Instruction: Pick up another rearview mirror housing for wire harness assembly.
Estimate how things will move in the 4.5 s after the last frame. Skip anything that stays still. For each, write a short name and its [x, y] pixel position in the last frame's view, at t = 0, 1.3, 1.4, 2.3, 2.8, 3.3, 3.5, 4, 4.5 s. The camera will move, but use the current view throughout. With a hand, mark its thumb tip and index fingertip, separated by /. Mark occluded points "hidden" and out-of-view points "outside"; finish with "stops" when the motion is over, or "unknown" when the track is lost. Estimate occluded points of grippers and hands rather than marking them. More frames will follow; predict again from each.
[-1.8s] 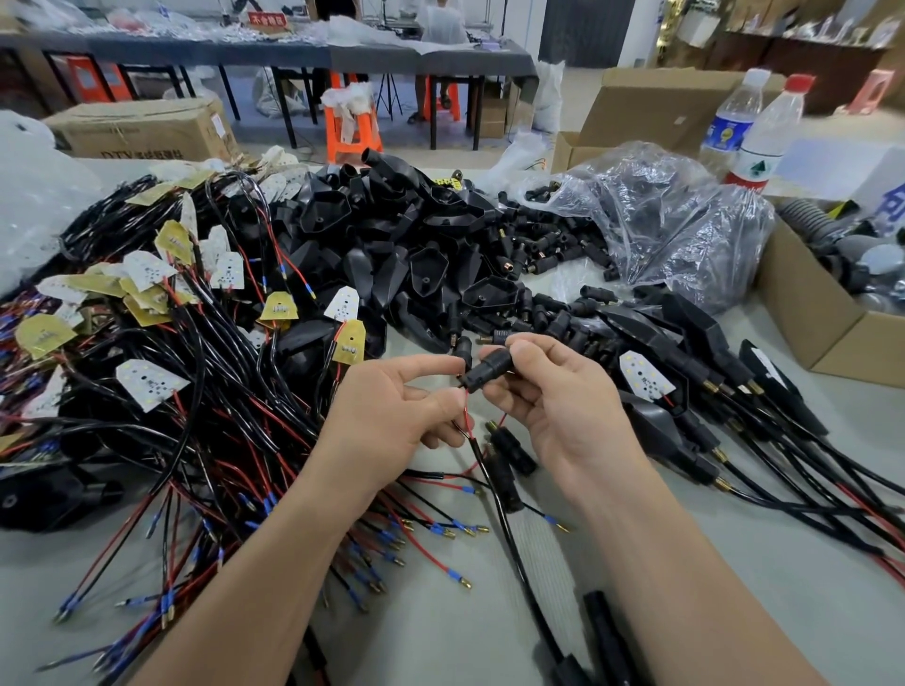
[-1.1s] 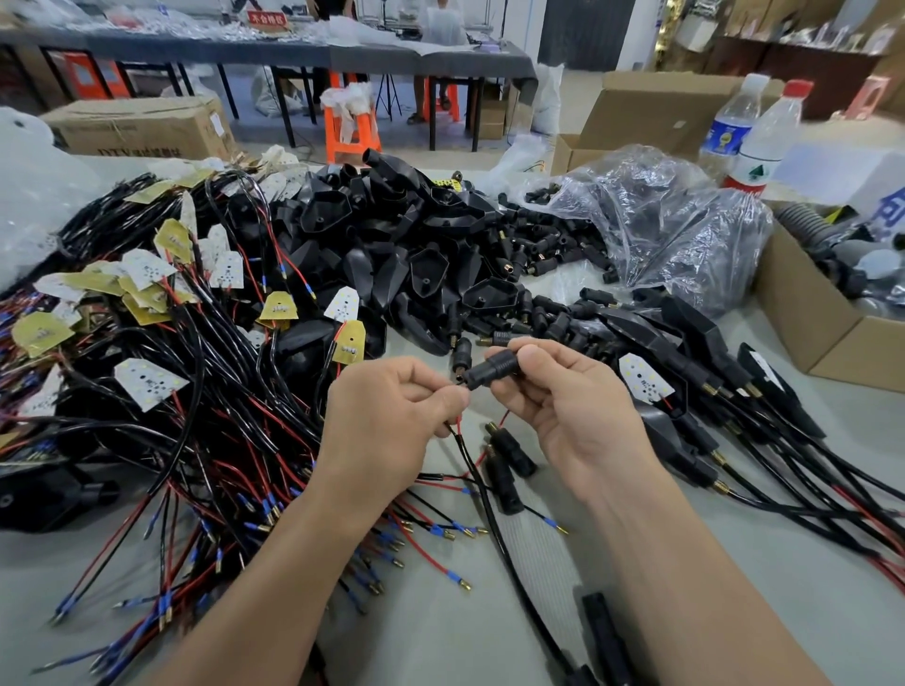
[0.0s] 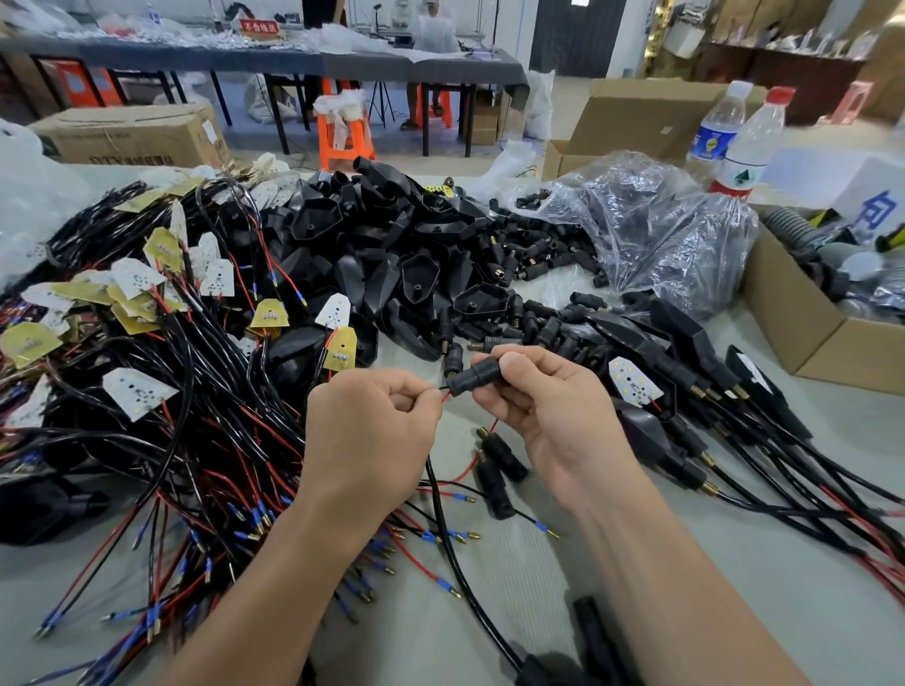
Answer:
black cylindrical stem plug: [474, 375] [469, 384] [473, 374] [471, 371] [469, 379] [493, 399] [494, 406] [509, 440] [464, 382]
black mirror housing: [540, 675] hidden hidden [515, 656] [526, 649] [536, 643] [540, 640] [497, 634] [467, 581]
wire harness with LED board: [445, 537] [450, 531] [456, 522] [440, 521] [447, 516] [476, 520] [473, 516] [480, 506] [456, 444]
left hand: [436, 386]/[441, 408] [438, 402]/[442, 430] [439, 387]/[448, 414] [440, 383]/[444, 381] [467, 389]/[457, 361] [484, 412]/[491, 434] [488, 423]/[486, 425] [506, 459]/[499, 487] [462, 397]/[482, 418]
right hand: [498, 362]/[489, 360] [491, 365]/[480, 358] [498, 359]/[488, 352] [494, 359]/[490, 356] [482, 357]/[450, 359] [525, 318]/[496, 347] [527, 322]/[503, 353] [611, 310]/[576, 322] [487, 342]/[462, 360]

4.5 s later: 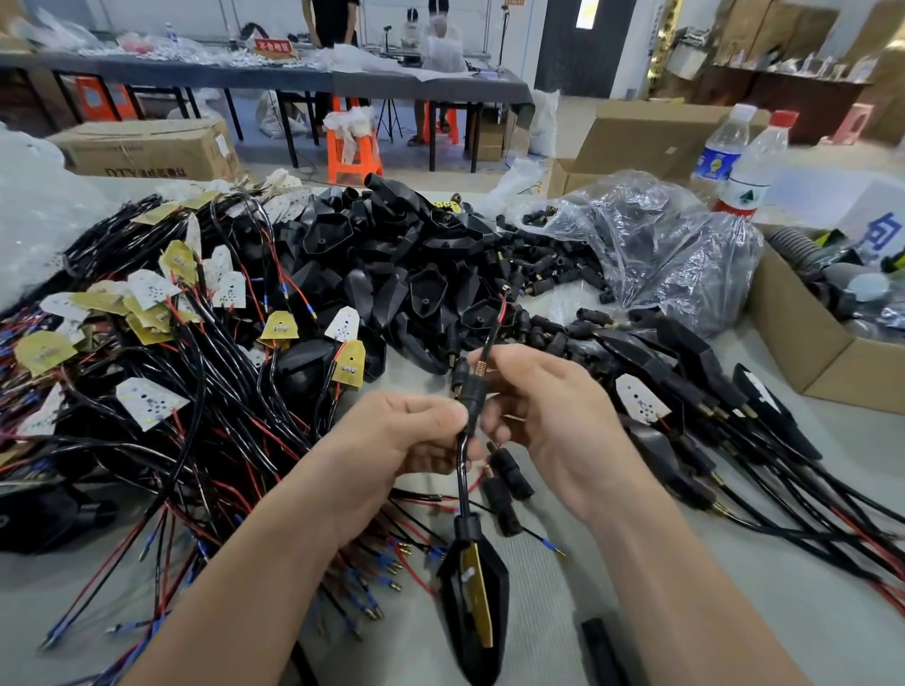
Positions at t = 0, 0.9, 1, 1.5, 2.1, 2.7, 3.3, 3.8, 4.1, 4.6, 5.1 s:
black cylindrical stem plug: [472, 397] [477, 417] [482, 405] [505, 386] [512, 373] [529, 366] [531, 379] [527, 381] [505, 380] [503, 381] [510, 376]
black mirror housing: [474, 601] [462, 520] [462, 496] [458, 423] [435, 408] [447, 411] [444, 405] [438, 401] [429, 397] stops
wire harness with LED board: [464, 460] [498, 378] [510, 367] [574, 350] [568, 352] [589, 351] [597, 367] [594, 371] [583, 364] [575, 366] [582, 357]
left hand: [471, 413]/[490, 434] [477, 424]/[476, 414] [477, 416]/[471, 394] [480, 445]/[469, 394] [420, 369]/[430, 393] [432, 380]/[457, 394] [437, 372]/[437, 381] [426, 369]/[447, 384] [421, 369]/[438, 372] [416, 368]/[434, 381] [426, 394]/[441, 370]
right hand: [495, 358]/[470, 375] [474, 401]/[460, 401] [483, 384]/[473, 384] [520, 353]/[514, 368] [486, 388]/[493, 367] [499, 386]/[513, 359] [487, 396]/[505, 373] [482, 393]/[498, 378] [504, 386]/[502, 373] [497, 391]/[492, 373] [510, 371]/[499, 359]

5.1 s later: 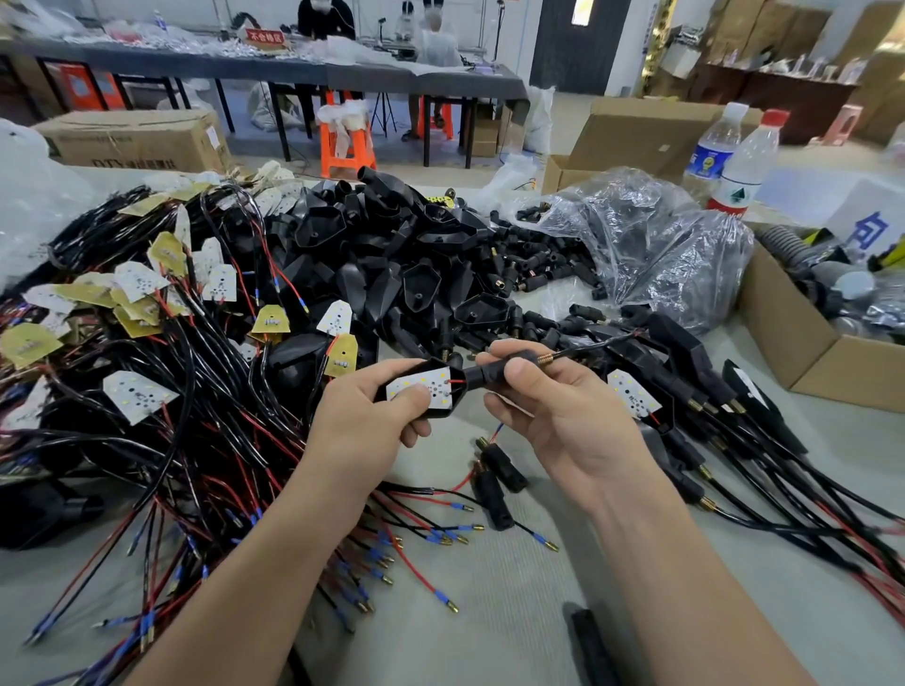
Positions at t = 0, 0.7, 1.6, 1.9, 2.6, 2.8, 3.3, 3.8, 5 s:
black cylindrical stem plug: [502, 371] [511, 374] [506, 381] [512, 374] [509, 368] [503, 367] [493, 369] [460, 376] [719, 374]
black mirror housing: [420, 390] [422, 395] [437, 398] [443, 403] [453, 390] [445, 395] [420, 390] [392, 368] [698, 323]
wire harness with LED board: [574, 352] [576, 353] [579, 342] [582, 338] [582, 341] [576, 334] [548, 356] [521, 385] [779, 447]
left hand: [418, 389]/[433, 365] [421, 388]/[444, 376] [437, 403]/[452, 379] [447, 404]/[467, 395] [436, 384]/[467, 367] [442, 391]/[468, 370] [431, 390]/[443, 382] [398, 357]/[404, 369] [381, 407]/[377, 367]
right hand: [502, 365]/[491, 353] [494, 384]/[492, 366] [509, 348]/[499, 376] [519, 339]/[502, 359] [511, 349]/[492, 363] [495, 351]/[483, 359] [527, 362]/[520, 314] [499, 380]/[483, 362] [498, 431]/[478, 389]

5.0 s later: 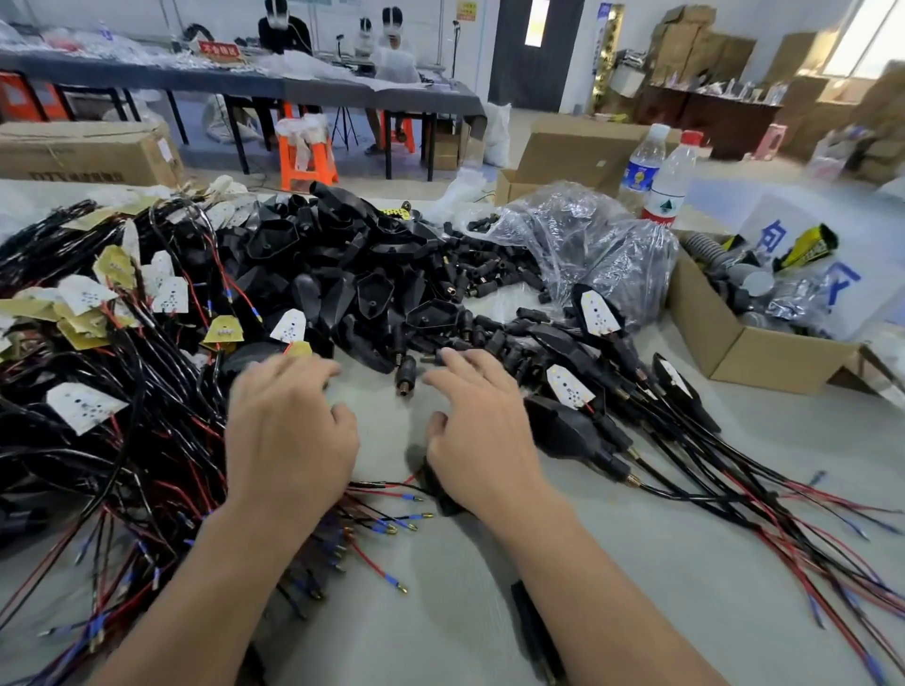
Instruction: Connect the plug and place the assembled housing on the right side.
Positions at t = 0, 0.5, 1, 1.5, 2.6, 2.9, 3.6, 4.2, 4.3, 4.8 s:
wire harness with LED board: hidden [254, 360] [315, 411] [497, 331] [537, 308] [546, 303] [511, 316] [527, 323] [525, 326] [522, 336]
black mirror housing: hidden hidden hidden hidden [361, 405] [363, 390] [375, 374] [384, 381] [387, 381] [400, 385]
left hand: [334, 408]/[329, 370] [255, 376]/[262, 324] [313, 356]/[298, 313] [399, 440]/[428, 396] [383, 392]/[367, 394] [385, 397]/[381, 382] [395, 397]/[386, 345] [408, 413]/[400, 348] [406, 412]/[400, 349] [424, 418]/[410, 351]
right hand: [447, 425]/[428, 388] [401, 425]/[382, 409] [311, 457]/[324, 472] [500, 333]/[480, 332] [508, 320]/[500, 316] [510, 312]/[501, 310] [457, 343]/[450, 340] [469, 348]/[456, 342] [465, 354]/[449, 351] [446, 363]/[433, 355]

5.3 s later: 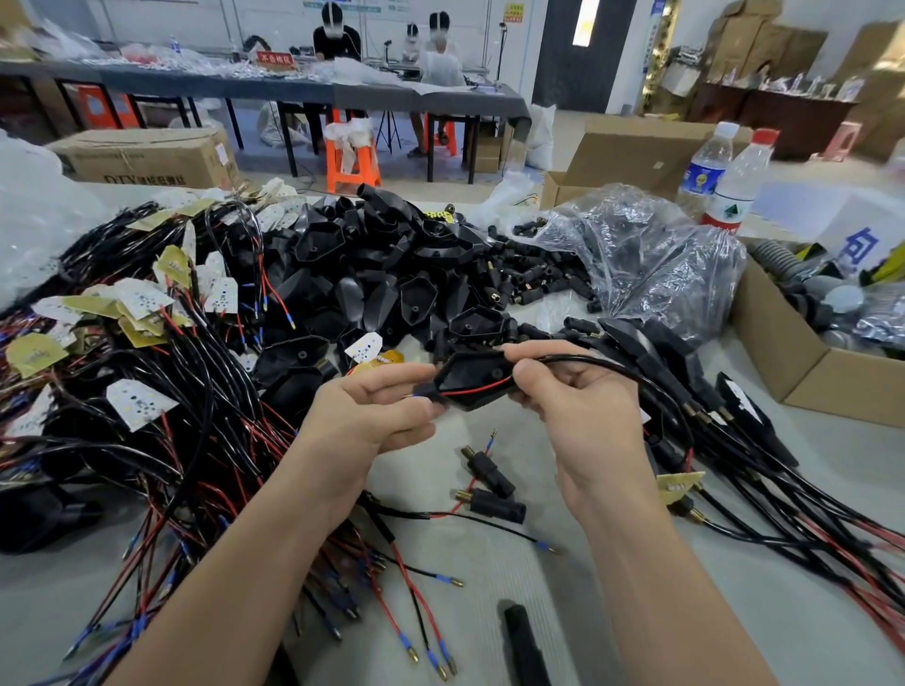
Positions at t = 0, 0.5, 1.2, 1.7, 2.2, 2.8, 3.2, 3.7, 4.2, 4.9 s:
wire harness with LED board: [587, 359] [569, 371] [482, 332] [530, 371] [545, 519] [494, 523] [499, 317] [538, 358] [491, 507] [400, 487]
black mirror housing: [472, 379] [481, 388] [595, 314] [628, 335] [503, 384] [415, 377] [326, 348] [460, 533] [529, 648] [503, 656]
left hand: [436, 412]/[437, 370] [431, 387]/[447, 375] [343, 355]/[348, 343] [316, 350]/[301, 313] [414, 366]/[416, 341] [412, 365]/[409, 347] [318, 339]/[313, 336] [468, 485]/[474, 477] [430, 378]/[451, 395] [398, 383]/[405, 366]
right hand: [514, 368]/[505, 355] [491, 377]/[486, 358] [612, 314]/[586, 300] [649, 326]/[612, 318] [526, 354]/[510, 383] [470, 383]/[448, 394] [552, 353]/[550, 331] [586, 345]/[566, 328] [433, 451]/[418, 451] [463, 461]/[471, 453]

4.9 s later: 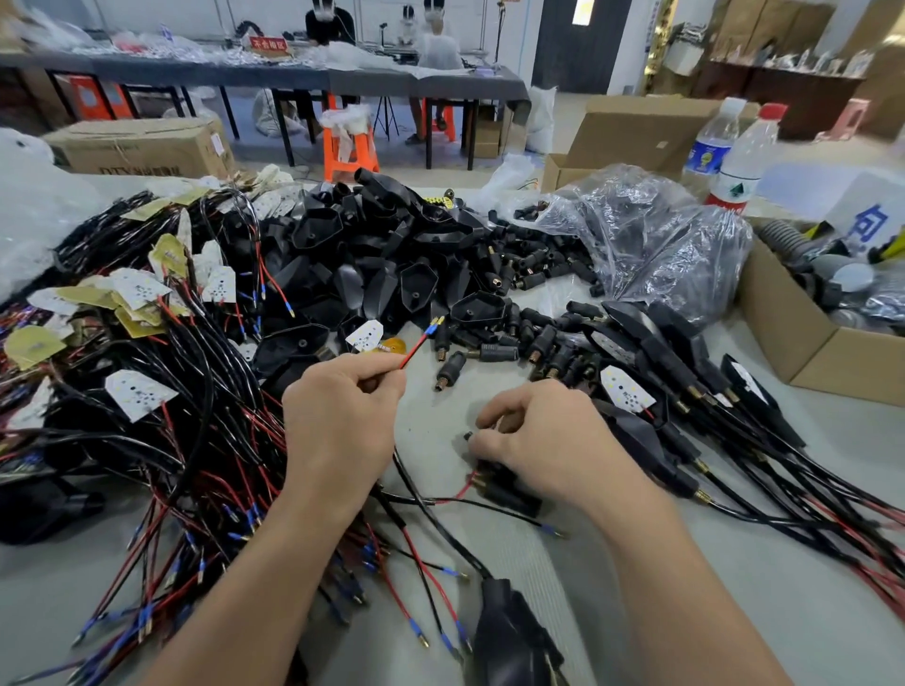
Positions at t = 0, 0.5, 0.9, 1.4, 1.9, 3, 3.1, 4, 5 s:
wire harness with LED board: [403, 474] [379, 517] [373, 545] [373, 542] [380, 545] [416, 529] [412, 536] [423, 548] [442, 489]
black mirror housing: [509, 639] [432, 657] [430, 653] [430, 649] [432, 647] [446, 646] [443, 646] [445, 650] [444, 656]
black cylindrical stem plug: [488, 446] [508, 370] [511, 360] [506, 365] [481, 378] [488, 377] [488, 381] [460, 405] [427, 384]
left hand: [399, 371]/[406, 352] [417, 377]/[422, 375] [393, 395]/[403, 383] [430, 386]/[441, 378] [452, 394]/[458, 367] [455, 406]/[452, 415] [465, 405]/[457, 393] [492, 408]/[503, 345] [405, 357]/[420, 344]
right hand: [466, 447]/[474, 440] [523, 361]/[520, 357] [520, 352]/[519, 351] [521, 364]/[518, 352] [491, 371]/[491, 358] [511, 355]/[478, 358] [512, 356]/[479, 360] [489, 348]/[467, 366] [490, 373]/[475, 403]

